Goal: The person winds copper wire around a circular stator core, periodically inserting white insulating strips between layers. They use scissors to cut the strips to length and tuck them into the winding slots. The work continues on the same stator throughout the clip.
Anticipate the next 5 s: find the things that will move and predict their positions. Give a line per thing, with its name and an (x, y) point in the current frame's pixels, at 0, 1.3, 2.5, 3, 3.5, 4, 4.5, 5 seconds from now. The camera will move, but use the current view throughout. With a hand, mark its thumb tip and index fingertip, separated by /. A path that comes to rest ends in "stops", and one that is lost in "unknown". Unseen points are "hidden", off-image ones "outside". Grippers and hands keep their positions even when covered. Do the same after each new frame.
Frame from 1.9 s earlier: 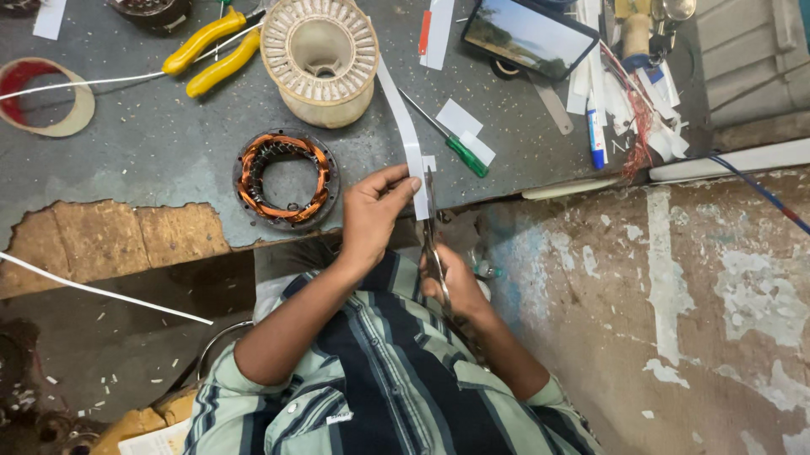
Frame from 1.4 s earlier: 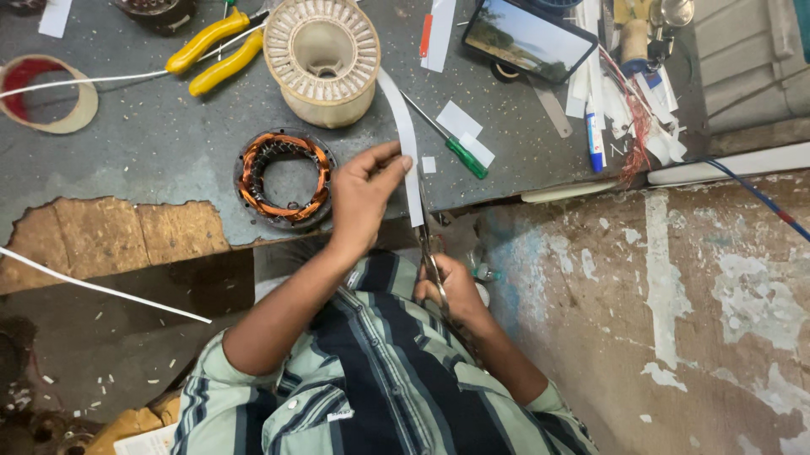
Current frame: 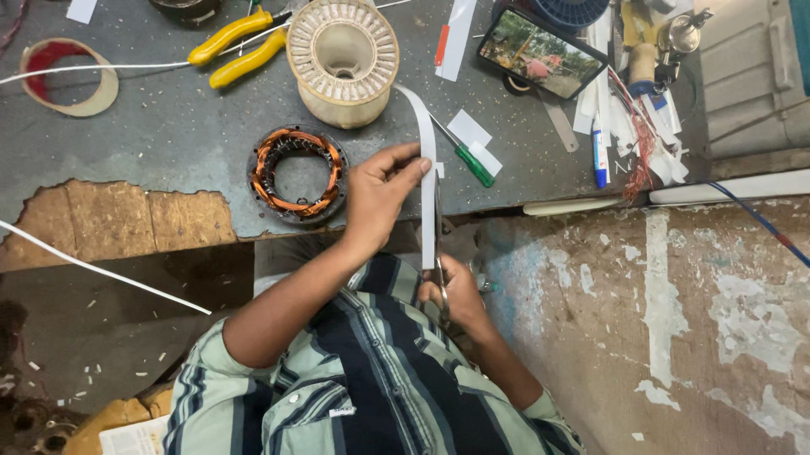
large metal scissors: (438, 243) (435, 241) (476, 202) (448, 223) (431, 230) (535, 182) (514, 159) (514, 159)
long white insulating strip: (429, 177) (426, 174) (443, 218) (426, 221) (419, 214) (433, 240) (423, 202) (357, 127)
copper-wound stator ring: (299, 174) (299, 174) (299, 174) (299, 174) (299, 174) (299, 174) (301, 165) (317, 166)
left hand: (424, 169)/(426, 150) (421, 161)/(422, 143) (438, 229)/(442, 217) (424, 190)/(425, 169) (416, 180)/(417, 162) (422, 236)/(430, 219) (311, 175)/(309, 148) (305, 135)/(311, 111)
right hand: (414, 286)/(424, 274) (416, 275)/(418, 271) (442, 238)/(442, 232) (431, 271)/(424, 256) (411, 269)/(419, 267) (535, 213)/(544, 197) (422, 186)/(413, 173) (365, 130)/(369, 125)

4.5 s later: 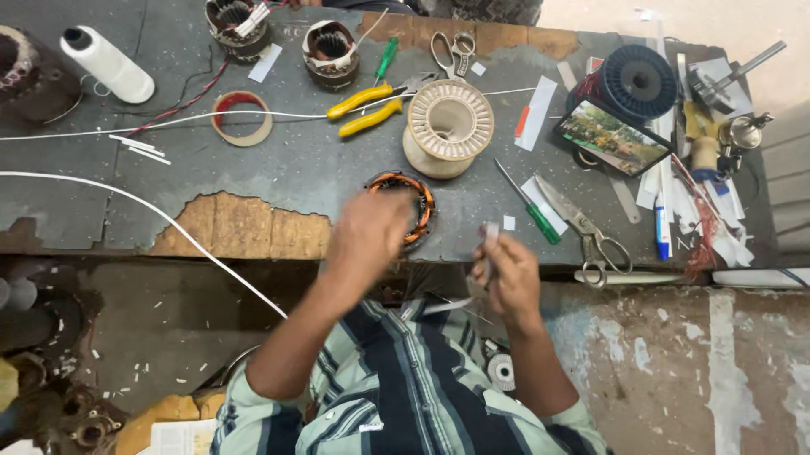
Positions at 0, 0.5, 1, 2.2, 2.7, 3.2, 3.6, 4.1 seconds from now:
long white insulating strip: (487, 259) (444, 187) (428, 182) (432, 236) (433, 215) (434, 195) (435, 221) (432, 252)
copper-wound stator ring: (400, 211) (406, 215) (405, 219) (398, 212) (396, 219) (402, 229) stops
left hand: (406, 219)/(409, 199) (400, 189)/(409, 171) (396, 185)/(405, 175) (428, 225)/(427, 185) (396, 185)/(400, 180) (407, 203)/(420, 192) (419, 220)/(425, 187) (431, 241)/(438, 201)
right hand: (489, 244)/(481, 233) (451, 191)/(454, 187) (437, 182)/(445, 184) (436, 245)/(435, 232) (443, 243)/(434, 221) (453, 189)/(451, 185) (453, 239)/(447, 225) (432, 265)/(441, 259)

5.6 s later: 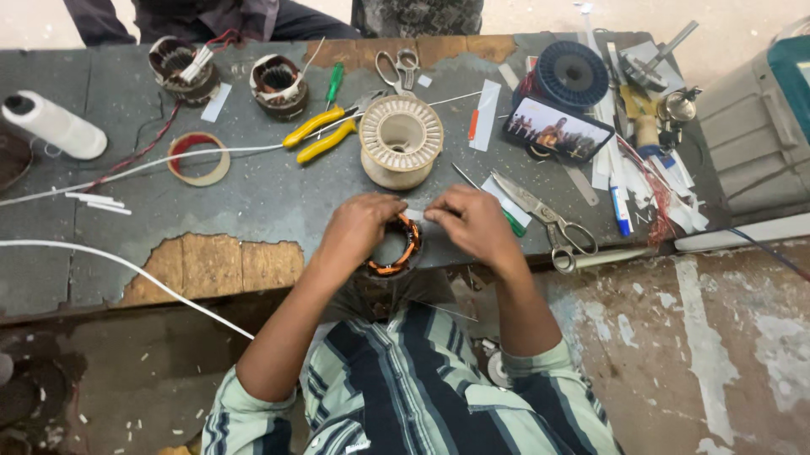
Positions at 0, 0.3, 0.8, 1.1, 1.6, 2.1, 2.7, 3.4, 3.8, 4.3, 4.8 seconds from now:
long white insulating strip: (416, 215) (418, 231) hidden hidden hidden (422, 228) (428, 242) (426, 245) (426, 252) stops
left hand: (379, 219)/(401, 202) (399, 228)/(408, 200) (413, 250)/(420, 213) (419, 254)/(434, 219) (377, 217)/(382, 199) (397, 223)/(411, 209) (417, 265)/(421, 218) (420, 260)/(423, 214) (417, 260)/(423, 222) (424, 285)/(437, 234) (394, 222)/(393, 212)
right hand: (434, 215)/(434, 211) (435, 244)/(432, 236) (412, 274)/(423, 270) (420, 275)/(427, 267) (440, 247)/(433, 232) (436, 236)/(437, 231) (441, 251)/(443, 242) (436, 258)/(440, 254) (433, 266)/(442, 267) (426, 275)/(431, 270) (425, 261)/(433, 253)

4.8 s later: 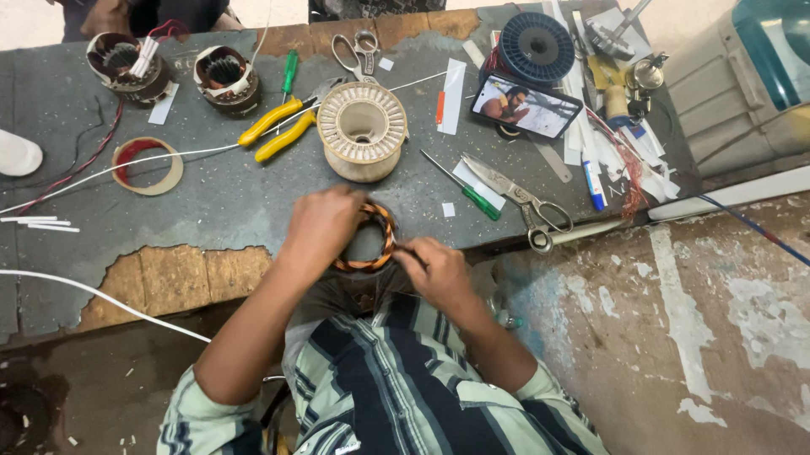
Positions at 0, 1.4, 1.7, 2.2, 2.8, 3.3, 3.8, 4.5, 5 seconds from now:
left hand: (360, 217)/(359, 206) (387, 235)/(399, 187) (379, 215)/(384, 174) (362, 211)/(376, 203) (352, 205)/(362, 194) (363, 223)/(376, 208) (351, 232)/(361, 195) (321, 256)/(321, 252) (300, 235)/(300, 241)
right hand: (396, 254)/(404, 246) (412, 242)/(406, 236) (424, 228)/(420, 219) (392, 222)/(394, 218) (391, 221)/(391, 216) (400, 222)/(392, 213) (407, 231)/(398, 212) (412, 225)/(412, 218) (407, 221)/(401, 222)

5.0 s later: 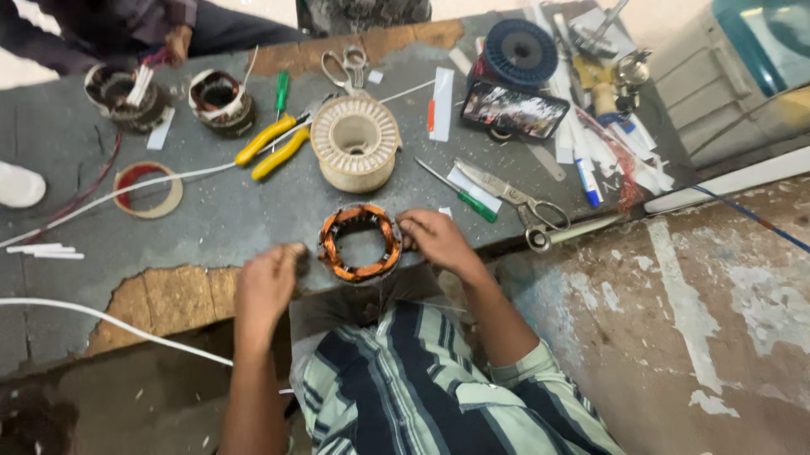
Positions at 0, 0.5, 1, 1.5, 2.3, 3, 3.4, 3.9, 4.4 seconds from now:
left hand: (298, 246)/(298, 251) (367, 288)/(362, 258) (369, 293)/(361, 271) (365, 290)/(360, 276) (365, 283)/(361, 276) (382, 292)/(368, 264) (368, 297)/(363, 273) (372, 282)/(366, 272) (368, 288)/(366, 275)
right hand: (403, 224)/(397, 225) (389, 279)/(370, 250) (382, 287)/(371, 267) (378, 284)/(371, 274) (375, 280)/(374, 272) (386, 275)/(379, 251) (381, 281)/(374, 268) stops

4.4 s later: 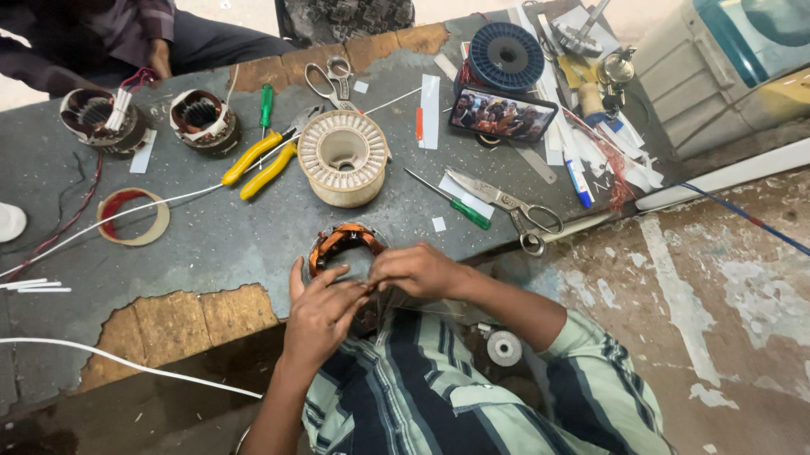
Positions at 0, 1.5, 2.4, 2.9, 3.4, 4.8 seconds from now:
left hand: (366, 298)/(364, 286) (365, 303)/(358, 286) (364, 312)/(357, 288) (313, 286)/(316, 267) (370, 300)/(362, 276) (375, 297)/(367, 277)
right hand: (380, 288)/(372, 282) (380, 293)/(366, 280) (382, 301)/(369, 279) (384, 283)/(367, 260) (379, 284)/(359, 267) (543, 144)/(538, 122)

